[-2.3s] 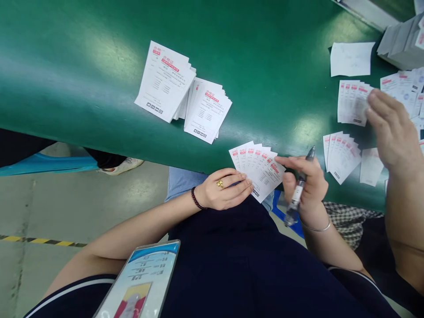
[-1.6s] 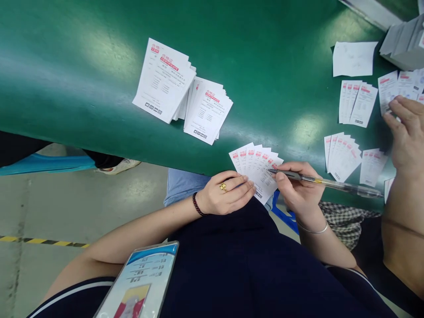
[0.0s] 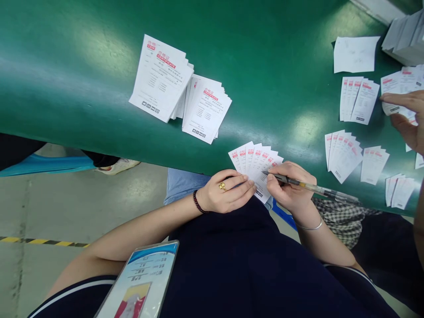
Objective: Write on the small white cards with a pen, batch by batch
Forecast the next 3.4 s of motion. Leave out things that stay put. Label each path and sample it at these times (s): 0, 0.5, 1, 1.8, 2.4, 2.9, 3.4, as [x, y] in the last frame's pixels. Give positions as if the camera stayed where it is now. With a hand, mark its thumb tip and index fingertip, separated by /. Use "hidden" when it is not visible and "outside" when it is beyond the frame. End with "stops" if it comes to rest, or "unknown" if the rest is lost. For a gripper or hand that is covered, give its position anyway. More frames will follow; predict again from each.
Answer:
clear pen with black grip: [307, 186] [320, 190] [312, 189] [310, 190] [333, 189] [386, 253] [398, 286]
batch of small white cards: [256, 168] [257, 168] [257, 168] [256, 168] [259, 170] [266, 177] [343, 176]
left hand: [250, 190]/[254, 193] [250, 189]/[255, 193] [251, 189]/[255, 192] [251, 189]/[254, 192] [251, 189]/[256, 194] [252, 194]/[264, 196] [312, 183]/[337, 196]
right hand: [270, 173]/[268, 175] [276, 179]/[276, 177] [273, 179]/[272, 180] [272, 178]/[272, 180] [290, 180]/[291, 179] [337, 227]/[344, 229] [353, 251]/[376, 272]

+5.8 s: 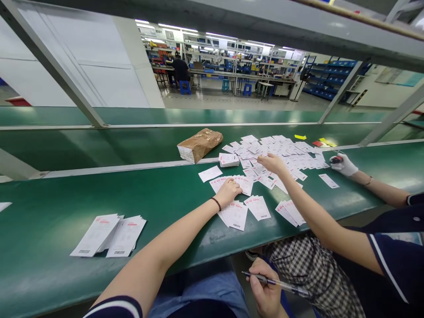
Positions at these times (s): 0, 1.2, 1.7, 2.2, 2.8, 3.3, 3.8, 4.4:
clear pen with black grip: [276, 283] [263, 293] [209, 262] [154, 258] [136, 244] [146, 246] [141, 289] [151, 292]
batch of small white cards: [127, 237] [127, 237] [127, 237] [127, 237] [122, 238] [128, 239] [104, 288] [134, 294]
left hand: [239, 189]/[239, 194] [237, 193]/[238, 194] [109, 268]/[111, 257] [78, 281]/[83, 269] [56, 304]/[59, 291] [53, 305]/[59, 290] [107, 293]/[136, 274] [150, 292]/[165, 281]
right hand: [263, 166]/[259, 159] [237, 233]/[236, 232] [185, 266]/[180, 264] [137, 253]/[137, 247] [124, 261]/[126, 234] [133, 257]/[138, 237] outside/[131, 285] [132, 286]/[138, 277]

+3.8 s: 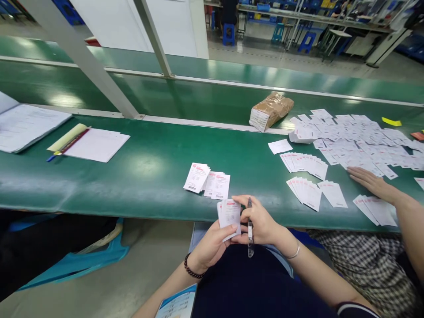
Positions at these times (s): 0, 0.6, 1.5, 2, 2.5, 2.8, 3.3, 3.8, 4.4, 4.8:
clear pen with black grip: [250, 228] [260, 233] [282, 220] [281, 221] stops
batch of small white cards: [229, 218] [249, 230] [252, 229] [251, 229] [250, 227] [249, 225] [246, 222] stops
left hand: [239, 224]/[244, 216] [261, 233]/[259, 227] [255, 234]/[264, 238] [255, 234]/[263, 236] [254, 232]/[260, 232] [255, 231]/[257, 224] [253, 229]/[252, 216] [253, 229]/[251, 217] [252, 228]/[249, 213] [253, 227]/[250, 212]
right hand: [234, 240]/[243, 223] [244, 223]/[246, 218] [260, 213]/[265, 209] [259, 214]/[265, 210] [259, 214]/[267, 209] [260, 214]/[267, 209] [260, 214]/[267, 210] [259, 216]/[270, 212] stops

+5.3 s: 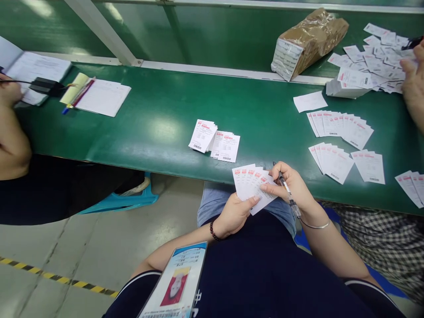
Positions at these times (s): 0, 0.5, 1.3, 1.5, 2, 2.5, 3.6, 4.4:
clear pen with black grip: [288, 191] [286, 188] [284, 178] [284, 178] [292, 157] [274, 168] [270, 175] [269, 176]
batch of small white cards: [254, 186] [254, 185] [256, 179] stops
left hand: [263, 197]/[263, 181] [263, 194]/[262, 179] [253, 190]/[255, 199] [255, 187]/[254, 202] stops
right hand: [261, 189]/[276, 180] [258, 183]/[275, 179] [259, 177]/[273, 171] [259, 177]/[272, 172] [282, 151]/[265, 150] [250, 171]/[245, 169] [248, 176]/[247, 178] [248, 176]/[246, 179]

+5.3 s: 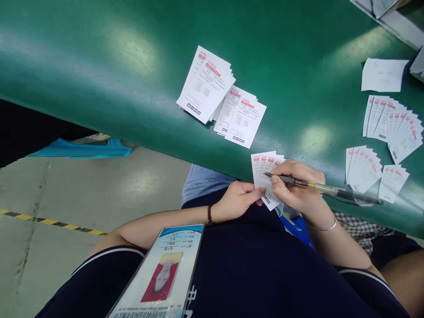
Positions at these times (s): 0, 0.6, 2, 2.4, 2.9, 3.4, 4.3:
clear pen with black grip: [319, 187] [308, 187] [315, 188] [312, 189] [312, 189] [322, 189] [317, 192]
right hand: [272, 176]/[271, 178] [271, 176]/[269, 179] [275, 176]/[274, 178] [274, 175]/[273, 179] [273, 175]/[272, 179] [280, 179]/[280, 181] [278, 179]/[277, 181]

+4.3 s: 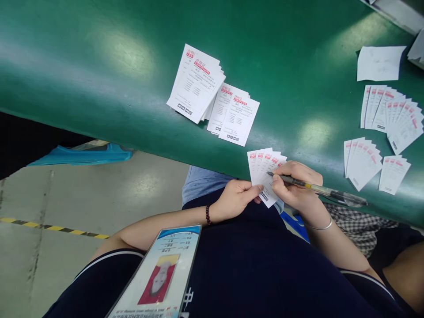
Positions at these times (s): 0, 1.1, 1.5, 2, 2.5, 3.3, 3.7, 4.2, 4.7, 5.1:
clear pen with black grip: [315, 187] [321, 191] [318, 192] [318, 192] [338, 196] [321, 195] [321, 194] [321, 195] [375, 206] [372, 223]
batch of small white cards: [266, 175] [268, 174] [268, 175] [268, 175] [269, 175] [268, 173] [268, 173] [268, 173] [271, 177] [285, 189]
left hand: [264, 187]/[260, 203] [263, 186]/[262, 203] [262, 186]/[261, 203] [263, 187]/[262, 203] [264, 187]/[262, 203] [265, 186]/[263, 203] [265, 187]/[264, 203] [265, 186]/[263, 202] [266, 190]/[264, 206] [272, 204]/[266, 215]
right hand: [275, 176]/[274, 178] [281, 178]/[281, 181] [279, 179]/[278, 181] [279, 178]/[279, 181] [289, 181]/[288, 183] [283, 181]/[283, 184] [282, 181]/[282, 184] [283, 181]/[283, 184] [350, 185]/[356, 174] [342, 200]/[347, 190]

